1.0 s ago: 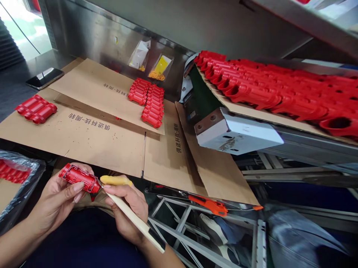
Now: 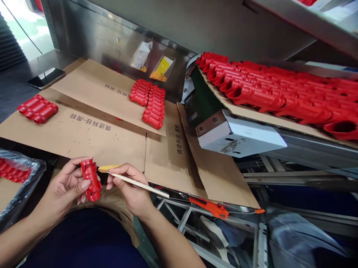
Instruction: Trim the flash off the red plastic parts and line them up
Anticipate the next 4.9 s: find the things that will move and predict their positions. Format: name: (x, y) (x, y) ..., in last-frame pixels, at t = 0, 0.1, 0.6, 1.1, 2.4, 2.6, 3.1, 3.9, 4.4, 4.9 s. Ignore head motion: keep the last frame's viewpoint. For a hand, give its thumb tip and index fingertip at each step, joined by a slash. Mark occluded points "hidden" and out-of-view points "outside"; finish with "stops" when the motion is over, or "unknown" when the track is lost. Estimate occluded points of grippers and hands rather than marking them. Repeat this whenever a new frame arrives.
trimming knife with pale wooden handle: (136, 183) (134, 177) (129, 199) (140, 181) (131, 228) (130, 227) (133, 221) (136, 209) (133, 221) (130, 222)
red plastic tube part: (91, 180) (91, 181) (91, 182) (86, 183) (79, 187) (80, 187) (80, 186) (83, 181) (81, 183) (88, 182)
left hand: (91, 177)/(91, 160) (93, 178)/(91, 160) (93, 184)/(91, 161) (93, 185)/(87, 159) (85, 188)/(84, 175) (85, 188)/(85, 176) (86, 187)/(84, 173) (84, 186)/(81, 164) (83, 188)/(80, 168) (89, 183)/(89, 159)
right hand: (111, 179)/(109, 174) (113, 174)/(110, 170) (102, 185)/(96, 186) (114, 170)/(114, 175) (102, 206)/(97, 194) (101, 206)/(97, 193) (105, 202)/(100, 195) (106, 198)/(102, 190) (104, 202)/(100, 192) (103, 199)/(99, 196)

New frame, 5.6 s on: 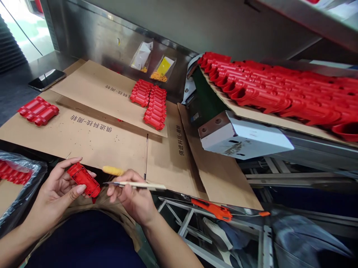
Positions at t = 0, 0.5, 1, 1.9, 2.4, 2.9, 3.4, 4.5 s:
trimming knife with pale wooden handle: (137, 185) (134, 223) (134, 219) (134, 214) (143, 210) (128, 214) (134, 214) (128, 213)
red plastic tube part: (84, 181) (85, 182) (87, 183) (90, 183) (89, 181) (93, 191) (95, 192) (93, 188)
left hand: (84, 182)/(81, 159) (86, 181)/(82, 161) (85, 180)/(89, 162) (89, 177)/(91, 163) (87, 176)/(85, 163) (95, 187)/(90, 174) (96, 189)/(91, 175) (94, 185)/(90, 173)
right hand: (120, 185)/(113, 182) (107, 203)/(101, 193) unknown

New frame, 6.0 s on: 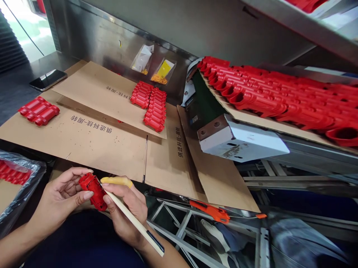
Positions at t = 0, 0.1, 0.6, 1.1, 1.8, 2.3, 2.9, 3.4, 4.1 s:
trimming knife with pale wooden handle: (132, 219) (131, 218) (126, 222) (159, 196) (171, 207) (171, 197) (194, 216) (155, 206) (139, 231)
red plastic tube part: (93, 191) (93, 191) (88, 184) (91, 185) (61, 117) (58, 116) stops
red plastic tube part: (153, 124) (153, 124) (153, 124) (153, 124) (153, 124) (153, 124) (137, 146) (105, 186) (88, 175)
left hand: (93, 191)/(90, 174) (93, 190)/(90, 173) (90, 184)/(83, 170) (87, 175)/(91, 163) (72, 112)/(57, 116) (72, 111)/(63, 111) (141, 150)/(138, 148) (97, 172)/(93, 183) (86, 170)/(85, 155)
right hand: (105, 197)/(102, 187) (104, 197)/(101, 186) (105, 196)/(100, 188) (150, 209)/(138, 205) (146, 189)/(142, 184) (155, 185)/(149, 181) (166, 192)/(159, 190) (122, 189)/(121, 196) (107, 212)/(105, 197)

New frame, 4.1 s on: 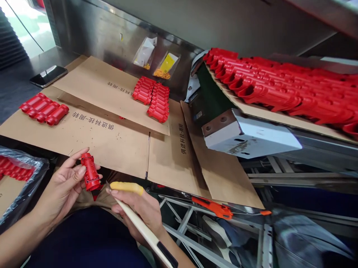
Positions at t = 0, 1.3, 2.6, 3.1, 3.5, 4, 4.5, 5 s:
trimming knife with pale wooden handle: (143, 228) (128, 232) (131, 223) (157, 197) (151, 200) (144, 216) (139, 217) (141, 216)
red plastic tube part: (90, 172) (94, 175) (95, 180) (93, 180) (96, 192) (88, 176) (89, 180) (89, 181)
left hand: (88, 167)/(87, 153) (95, 168)/(93, 160) (99, 182)/(94, 178) (93, 179)/(88, 173) (98, 181)/(96, 166) (96, 179)/(94, 170) (98, 182)/(96, 173) (96, 183)/(95, 173)
right hand: (110, 208)/(107, 194) (105, 204)/(99, 198) (109, 193)/(106, 186) (130, 180)/(128, 175) (122, 179)/(117, 177) (116, 190)/(114, 182) (110, 198)/(107, 189) (110, 198)/(108, 190)

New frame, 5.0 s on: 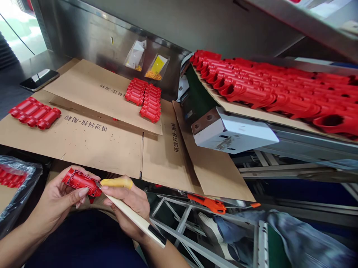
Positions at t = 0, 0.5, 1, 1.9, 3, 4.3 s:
trimming knife with pale wooden handle: (133, 215) (134, 218) (122, 233) (134, 216) (132, 181) (136, 226)
left hand: (89, 185)/(89, 174) (86, 184)/(85, 175) (86, 177)/(77, 160) (83, 179)/(75, 159) (86, 180)/(82, 160) (85, 174)/(94, 163)
right hand: (103, 198)/(100, 191) (105, 199)/(102, 193) (102, 200)/(95, 194) (105, 199)/(102, 191) (109, 170)/(107, 166) (102, 209)/(98, 201)

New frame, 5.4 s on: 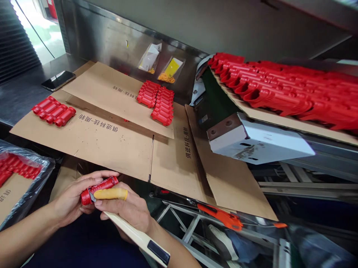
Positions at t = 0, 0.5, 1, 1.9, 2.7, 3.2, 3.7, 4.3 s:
trimming knife with pale wooden handle: (136, 235) (128, 256) (149, 215) (137, 217) (145, 229) (139, 225) (125, 228) (153, 200)
left hand: (104, 178)/(114, 175) (104, 178)/(112, 175) (100, 179)/(102, 164) (102, 187)/(97, 174) (101, 187)/(97, 174) (101, 190)/(98, 177) (100, 188)/(98, 177) (99, 179)/(99, 170)
right hand: (98, 212)/(93, 206) (94, 215)/(85, 205) (122, 193)/(119, 185) (114, 193)/(111, 183) (117, 199)/(114, 188) (114, 200)/(112, 187) (112, 196)/(105, 189) (141, 204)/(132, 199)

